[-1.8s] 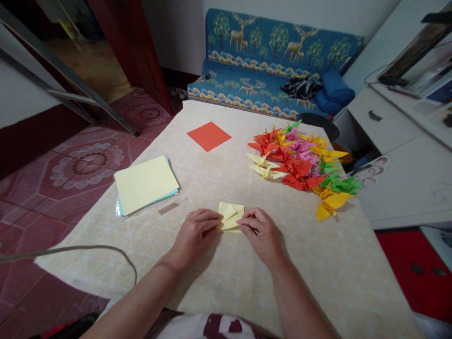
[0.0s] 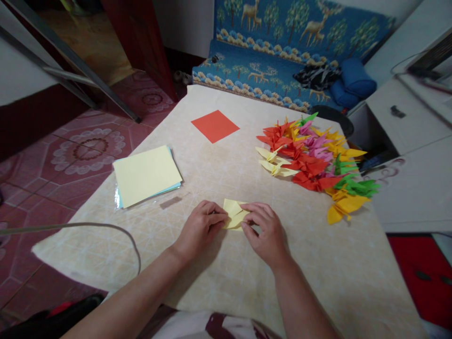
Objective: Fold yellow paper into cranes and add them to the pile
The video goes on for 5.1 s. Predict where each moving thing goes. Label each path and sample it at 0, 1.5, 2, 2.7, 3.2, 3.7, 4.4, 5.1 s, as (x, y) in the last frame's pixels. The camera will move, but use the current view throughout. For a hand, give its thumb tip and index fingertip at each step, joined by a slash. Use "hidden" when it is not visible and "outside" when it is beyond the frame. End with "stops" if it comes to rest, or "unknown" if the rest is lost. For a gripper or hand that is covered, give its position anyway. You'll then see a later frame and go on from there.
left hand: (225, 220)/(232, 221) (226, 222)/(232, 219) (226, 221)/(232, 218) (225, 222)/(234, 210) (226, 220)/(236, 212) (226, 222)/(237, 214) (226, 222)/(238, 218) (225, 220)/(229, 198)
right hand: (246, 222)/(243, 224) (243, 216)/(243, 224) (244, 216)/(246, 221) (245, 215)/(247, 221) (246, 216)/(247, 221) (248, 215)/(247, 219) (249, 213)/(248, 211) (250, 218)/(252, 220)

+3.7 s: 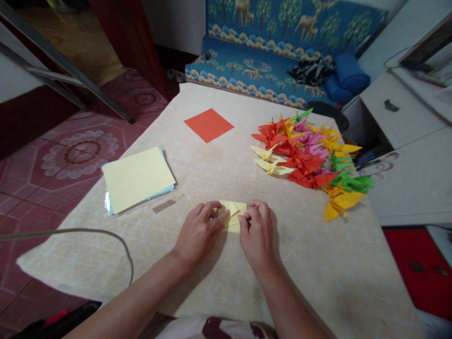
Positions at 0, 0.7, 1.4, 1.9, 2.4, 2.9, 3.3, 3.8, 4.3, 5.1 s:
folded pale yellow origami paper: (234, 216) (234, 216) (233, 223) (228, 227) (231, 253) (229, 249) (227, 249) (227, 248) (227, 246) (232, 247)
left hand: (222, 223)/(233, 215) (222, 224)/(234, 219) (221, 222)/(224, 199) (225, 218)/(226, 204) (239, 232)/(242, 236) (218, 254)/(225, 253) (217, 255)/(226, 255) (220, 264)/(230, 258) (221, 273)/(239, 261) (225, 275)/(236, 263)
right hand: (244, 216)/(243, 220) (245, 214)/(244, 212) (246, 219)/(248, 221) (256, 230)/(255, 222) (243, 245)/(236, 245) (238, 250)/(237, 247) (233, 248)/(233, 252) (235, 245)/(233, 250) (236, 244)/(232, 248) (244, 240)/(241, 234)

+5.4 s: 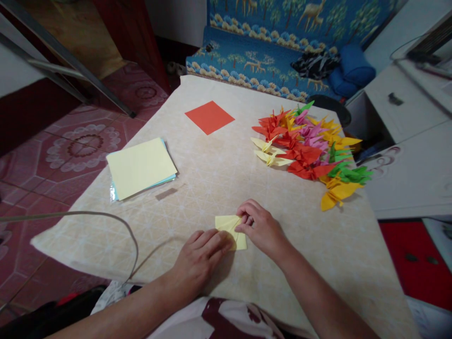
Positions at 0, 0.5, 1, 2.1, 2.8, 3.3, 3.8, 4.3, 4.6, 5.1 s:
folded pale yellow origami paper: (231, 232) (231, 232) (231, 233) (248, 178) (245, 187) (254, 190) (260, 186) (261, 189) (258, 182) (257, 181)
left hand: (224, 257)/(234, 245) (224, 257)/(233, 247) (222, 256)/(232, 250) (241, 173)/(245, 183) (252, 190)/(248, 193) (257, 195)/(249, 200) (255, 193)/(248, 201) (258, 198)/(250, 207) (254, 191)/(246, 201) (255, 193)/(245, 204)
right hand: (240, 224)/(239, 219) (239, 210)/(244, 210) (238, 220)/(241, 216) (246, 191)/(251, 197) (248, 189)/(248, 190) (262, 185)/(258, 186) (251, 189)/(260, 181) (270, 185)/(261, 191) (266, 183)/(261, 185) (265, 184)/(261, 196)

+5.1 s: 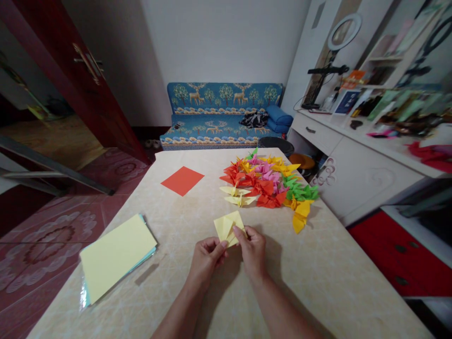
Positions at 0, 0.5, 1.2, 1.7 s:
folded pale yellow origami paper: (230, 228) (226, 225) (236, 236) (232, 247)
right hand: (235, 228)/(237, 241) (224, 234)/(226, 238) (240, 226)/(240, 232) (235, 236)/(235, 218)

